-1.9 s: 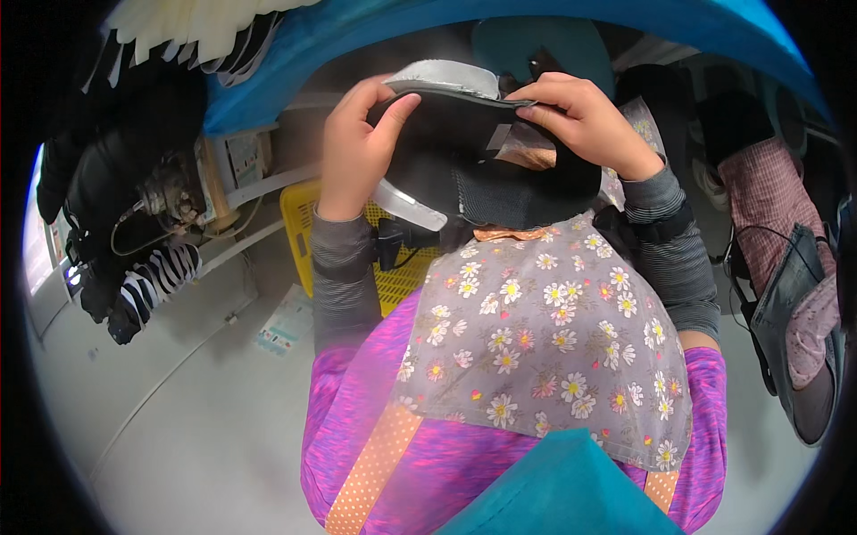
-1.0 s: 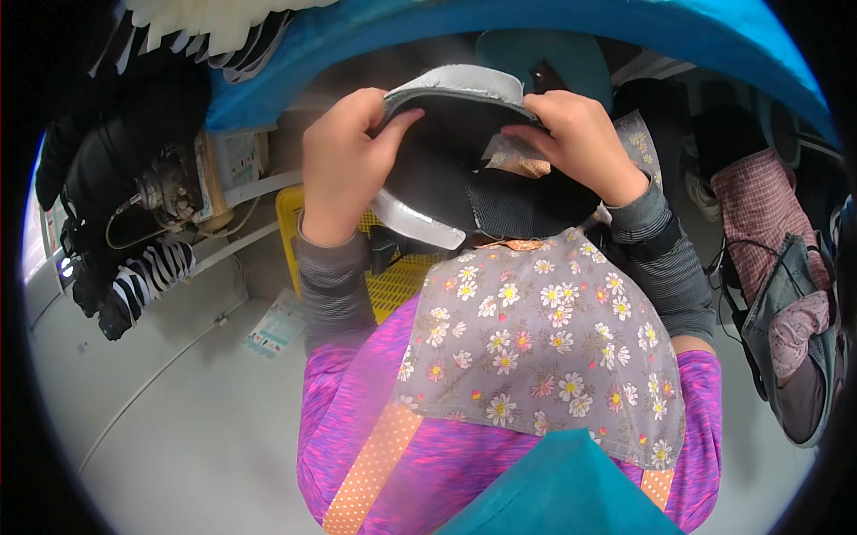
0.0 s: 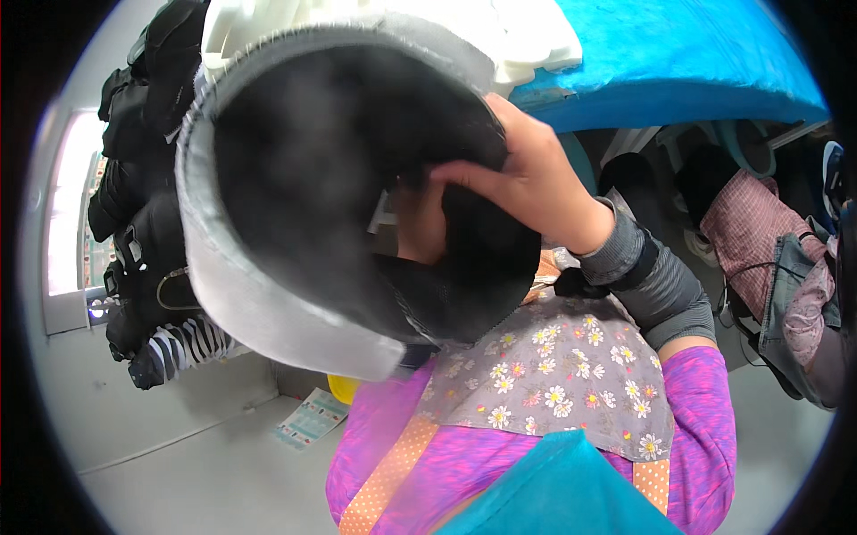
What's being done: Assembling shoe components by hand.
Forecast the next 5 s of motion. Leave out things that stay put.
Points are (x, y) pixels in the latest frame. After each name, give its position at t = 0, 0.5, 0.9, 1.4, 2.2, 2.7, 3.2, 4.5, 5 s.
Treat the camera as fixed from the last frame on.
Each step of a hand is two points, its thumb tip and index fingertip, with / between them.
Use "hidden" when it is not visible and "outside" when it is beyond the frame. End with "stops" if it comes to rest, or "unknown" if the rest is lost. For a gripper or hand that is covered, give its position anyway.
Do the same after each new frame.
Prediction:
black shoe upper with grey edging: (351, 194) (368, 218) (349, 247) (388, 309) (609, 163) (622, 186) (645, 197) (643, 229) (661, 229)
left hand: (441, 158)/(441, 138) (451, 162)/(462, 142) (384, 156)/(439, 141) (405, 167)/(418, 149) (513, 144)/(500, 122) (567, 220)/(570, 192) (563, 195)/(555, 189) (551, 201)/(538, 191) (572, 220)/(554, 215)
right hand: (439, 168)/(456, 130) (474, 151)/(492, 124) (469, 209)/(486, 176) (464, 208)/(489, 176) (523, 88)/(512, 55) (559, 114)/(554, 67) (611, 125)/(608, 112) (567, 126)/(563, 112) (598, 98)/(599, 129)

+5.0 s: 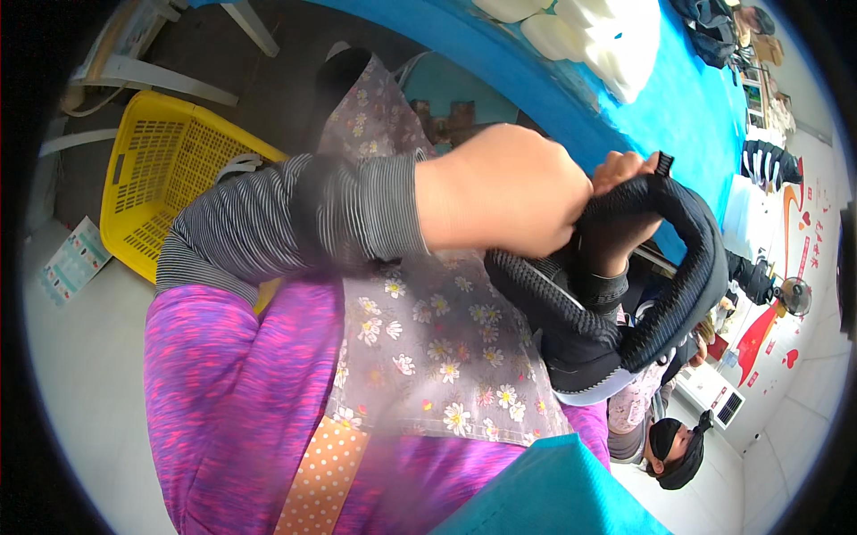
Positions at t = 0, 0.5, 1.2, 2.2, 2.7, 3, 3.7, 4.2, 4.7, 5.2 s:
black shoe upper with grey edging: (623, 294) (625, 304) (636, 303) (621, 307) (615, 315) (613, 242) (610, 282) (592, 290) (585, 287) (593, 305)
left hand: (566, 227)/(548, 205) (591, 292)/(560, 258) (585, 259)/(583, 248) (587, 236)/(555, 204) (572, 254)/(511, 222) (549, 294)/(506, 255) (575, 251)/(576, 248) (573, 238)/(564, 221) (524, 202)/(527, 173) (529, 220)/(518, 211)
right hand: (651, 164)/(620, 173) (628, 202)/(613, 171) (571, 187)/(573, 164) (658, 216)/(650, 200) (631, 218)/(627, 211) (591, 207)/(574, 190) (576, 202)/(560, 202) (601, 196)/(569, 202) (540, 185)/(627, 137) (608, 212)/(606, 203)

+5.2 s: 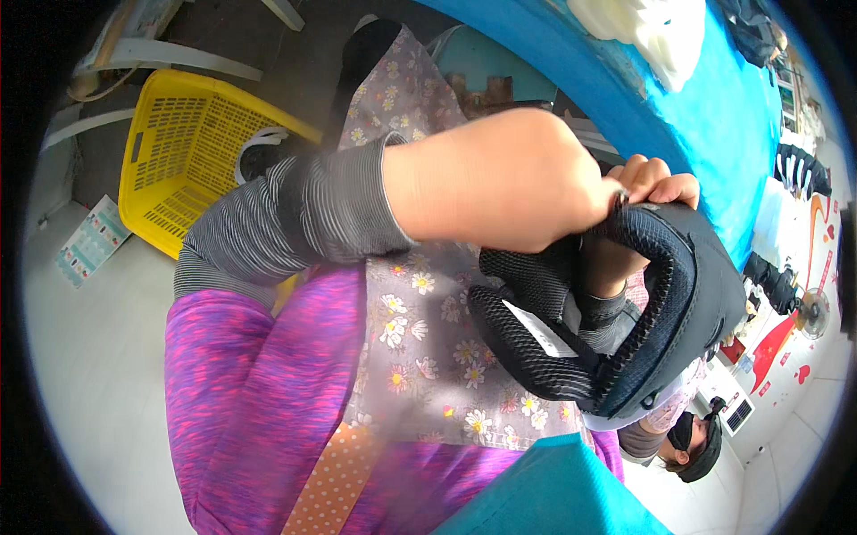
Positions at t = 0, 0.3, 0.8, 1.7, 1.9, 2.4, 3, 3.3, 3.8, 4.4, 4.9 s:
black shoe upper with grey edging: (636, 308) (638, 305) (639, 312) (645, 282) (640, 305) (632, 310) (632, 325) (650, 284) (663, 267) (651, 272) (663, 280)
left hand: (576, 208)/(566, 197) (576, 233)/(557, 212) (605, 244)/(575, 210) (626, 215)/(617, 207) (616, 219)/(582, 186) (572, 253)/(543, 212) (587, 244)/(572, 201) (581, 274)/(559, 225) (591, 271)/(558, 217) (560, 229)/(547, 201) (597, 223)/(597, 193)
right hand: (660, 208)/(657, 197) (661, 205)/(635, 196) (668, 218)/(629, 200) (653, 199)/(625, 187) (649, 194)/(630, 180) (619, 222)/(615, 177) (633, 217)/(648, 178) (618, 193)/(605, 179) (628, 191)/(627, 154) (668, 208)/(656, 175) (647, 195)/(638, 174)

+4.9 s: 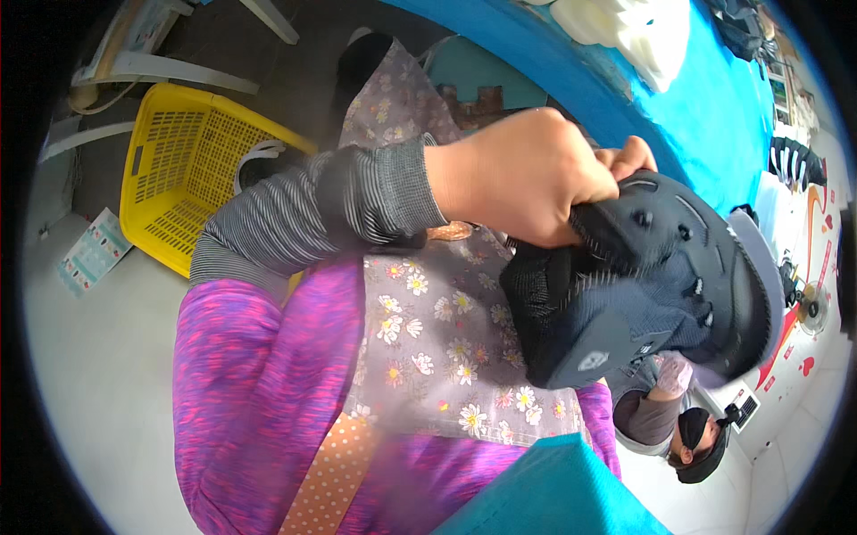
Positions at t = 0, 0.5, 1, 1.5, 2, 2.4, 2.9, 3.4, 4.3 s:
black shoe upper with grey edging: (649, 281) (636, 286) (627, 271) (632, 245) (633, 237) (639, 263) (641, 280) (635, 297) (638, 287)
left hand: (582, 228)/(581, 199) (573, 236)/(561, 206) (584, 189)/(599, 160) (578, 156)/(601, 136) (619, 142)/(638, 96) (571, 174)/(572, 158) (578, 217)/(549, 201) (594, 248)/(545, 223) (572, 297)/(521, 261)
right hand: (631, 198)/(622, 178) (599, 177)/(594, 160) (617, 193)/(636, 160) (650, 237)/(680, 197) (690, 218)/(710, 191) (676, 174)/(689, 157) (660, 132)/(653, 149) (669, 169)/(646, 175) (657, 190)/(625, 187)

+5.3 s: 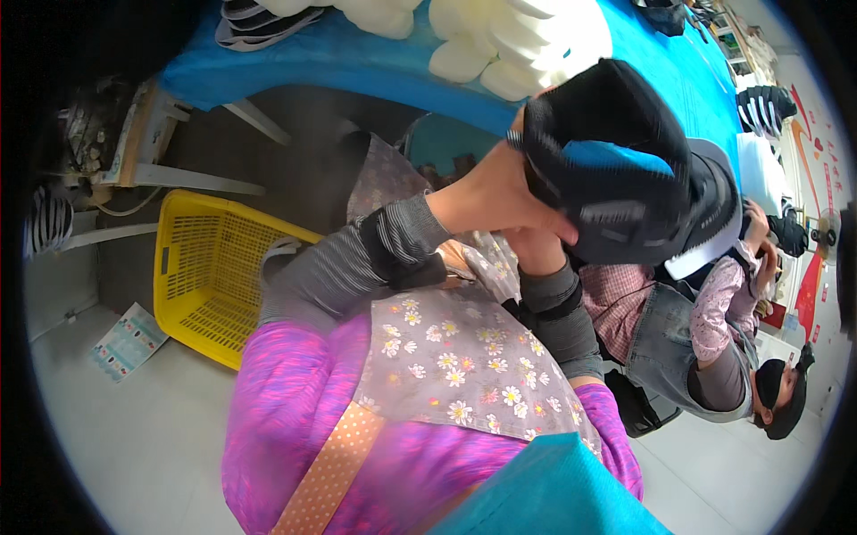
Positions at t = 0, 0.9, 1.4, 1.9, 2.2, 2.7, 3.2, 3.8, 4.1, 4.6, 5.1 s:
black shoe upper with grey edging: (627, 174) (514, 132) (354, 157) (230, 265) (290, 276) (292, 278) (296, 267) (292, 271) (294, 272) (294, 270) (294, 281)
left hand: (565, 234)/(559, 115) (481, 174)/(457, 134) (335, 233)/(304, 198) (259, 294)/(259, 308) (318, 293)/(312, 310) (303, 312)/(300, 318) (322, 315)/(314, 315) (329, 281)/(318, 297) (325, 266)/(320, 283) (313, 281)/(304, 287) (299, 303)/(285, 298)
right hand: (571, 171)/(539, 149) (535, 189)/(500, 151) (379, 169)/(380, 185) (370, 209)/(365, 208) (407, 200)/(403, 203) (425, 198)/(418, 203) (431, 203)/(424, 208) (461, 200)/(453, 203) (466, 209)/(459, 212) (473, 208)/(466, 210) (465, 213)/(457, 215)

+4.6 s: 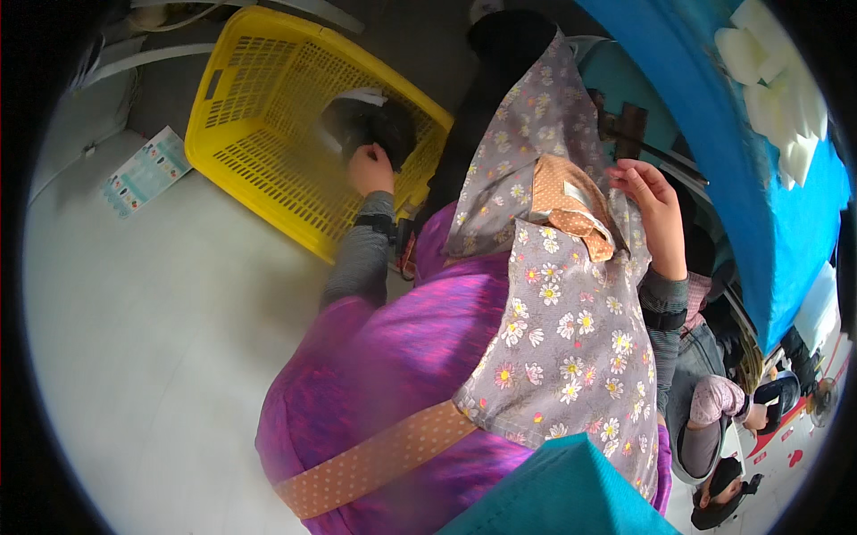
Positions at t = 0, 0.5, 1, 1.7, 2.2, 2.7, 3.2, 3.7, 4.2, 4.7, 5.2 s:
white foam collar pad: hidden hidden hidden hidden (816, 147) hidden (820, 184) (773, 185) stops
left hand: (382, 145)/(368, 149) (353, 161)/(338, 150) (361, 160)/(367, 161) (741, 157)/(755, 154) (788, 209)/(800, 216) (795, 197)/(813, 167) unknown
right hand: (631, 171)/(618, 165) (619, 170)/(606, 164) (626, 190)/(617, 161) (781, 147)/(812, 151) (806, 172)/(798, 153) (824, 252)/(830, 242) (800, 270)/(788, 219) unknown

